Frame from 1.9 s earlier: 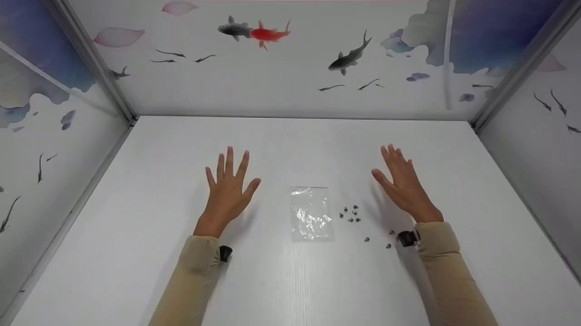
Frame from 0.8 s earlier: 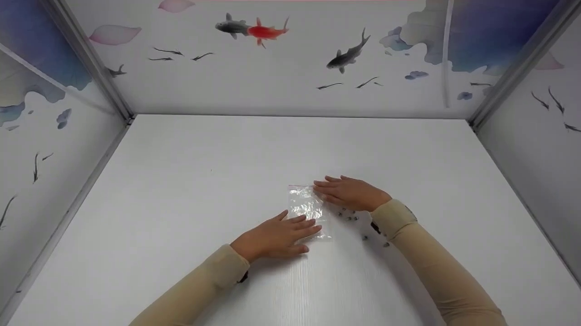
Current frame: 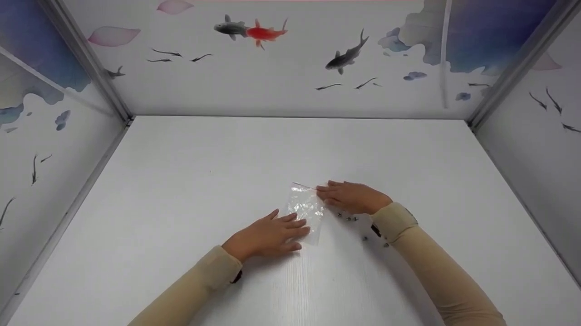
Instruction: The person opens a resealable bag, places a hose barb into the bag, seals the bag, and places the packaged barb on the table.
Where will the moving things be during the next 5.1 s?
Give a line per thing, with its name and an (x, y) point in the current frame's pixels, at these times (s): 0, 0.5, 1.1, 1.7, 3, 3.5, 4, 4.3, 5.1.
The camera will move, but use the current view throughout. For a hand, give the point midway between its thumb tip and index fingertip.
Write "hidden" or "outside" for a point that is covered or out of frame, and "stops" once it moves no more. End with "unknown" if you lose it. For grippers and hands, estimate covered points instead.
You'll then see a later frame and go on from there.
clear resealable plastic bag: (304, 211) (299, 209) (291, 206) (285, 206) (277, 203) stops

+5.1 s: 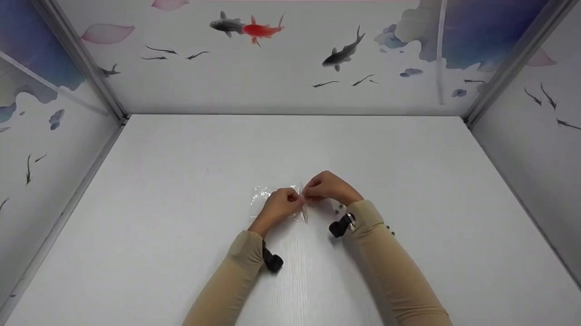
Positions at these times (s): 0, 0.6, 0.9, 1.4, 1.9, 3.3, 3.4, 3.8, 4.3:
clear resealable plastic bag: (275, 201) (276, 201) (275, 201) (277, 201) (279, 201) (288, 201) stops
left hand: (305, 203) (304, 202) (304, 202) (303, 198) (300, 192) (284, 199) (284, 200) (284, 201) (293, 191)

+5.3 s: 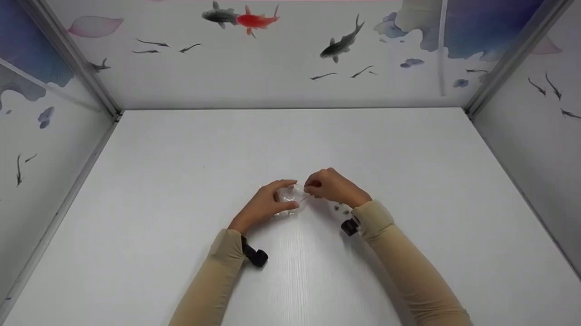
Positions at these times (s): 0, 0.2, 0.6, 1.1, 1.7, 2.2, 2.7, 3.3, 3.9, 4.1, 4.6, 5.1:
small metal hose barb: hidden hidden (350, 198) (350, 198) (350, 200) (350, 199) (350, 199) (345, 193) (325, 187) (317, 188) (305, 187) (299, 192)
right hand: (309, 191) (314, 190) (333, 190) (353, 194) (353, 203) (352, 203) (353, 201) (349, 197) (330, 190) (321, 190) (309, 190) (306, 191)

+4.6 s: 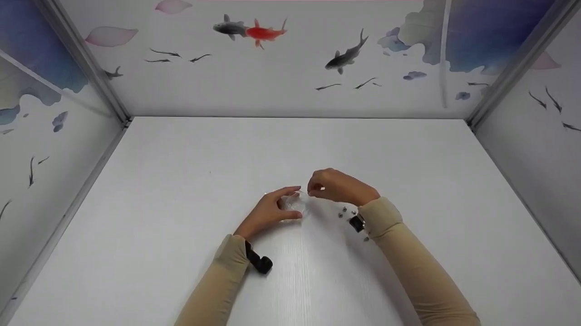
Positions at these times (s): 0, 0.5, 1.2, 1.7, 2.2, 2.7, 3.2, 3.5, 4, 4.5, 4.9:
small metal hose barb: (310, 194) (303, 198) (295, 204) stops
small metal hose barb: (344, 209) (344, 209) (344, 209) (344, 209) (344, 209) (344, 209) (344, 209) (343, 208) (342, 207) (339, 202) (332, 197)
right hand: (314, 196) (310, 197) (324, 197) (341, 200) (348, 207) (348, 209) (347, 209) (346, 210) (345, 208) (343, 203) (337, 199)

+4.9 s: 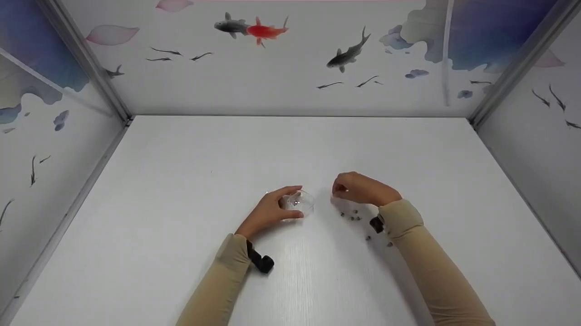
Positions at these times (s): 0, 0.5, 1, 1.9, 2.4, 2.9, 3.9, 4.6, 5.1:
small metal hose barb: (334, 196) (321, 189) (311, 190) (306, 202) stops
right hand: (338, 198) (326, 192) (316, 193) (312, 194) (319, 195) (333, 200) (355, 210) stops

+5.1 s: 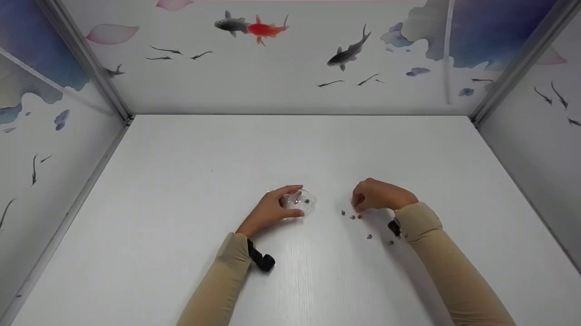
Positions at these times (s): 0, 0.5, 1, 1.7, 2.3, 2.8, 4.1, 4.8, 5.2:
small metal hose barb: (356, 208) (355, 207) (353, 206) (341, 198) (322, 195) (313, 196) (305, 203) stops
right hand: (359, 210) (357, 208) (357, 207) (344, 200) (326, 196) (317, 198) (329, 200) (345, 208) (345, 211)

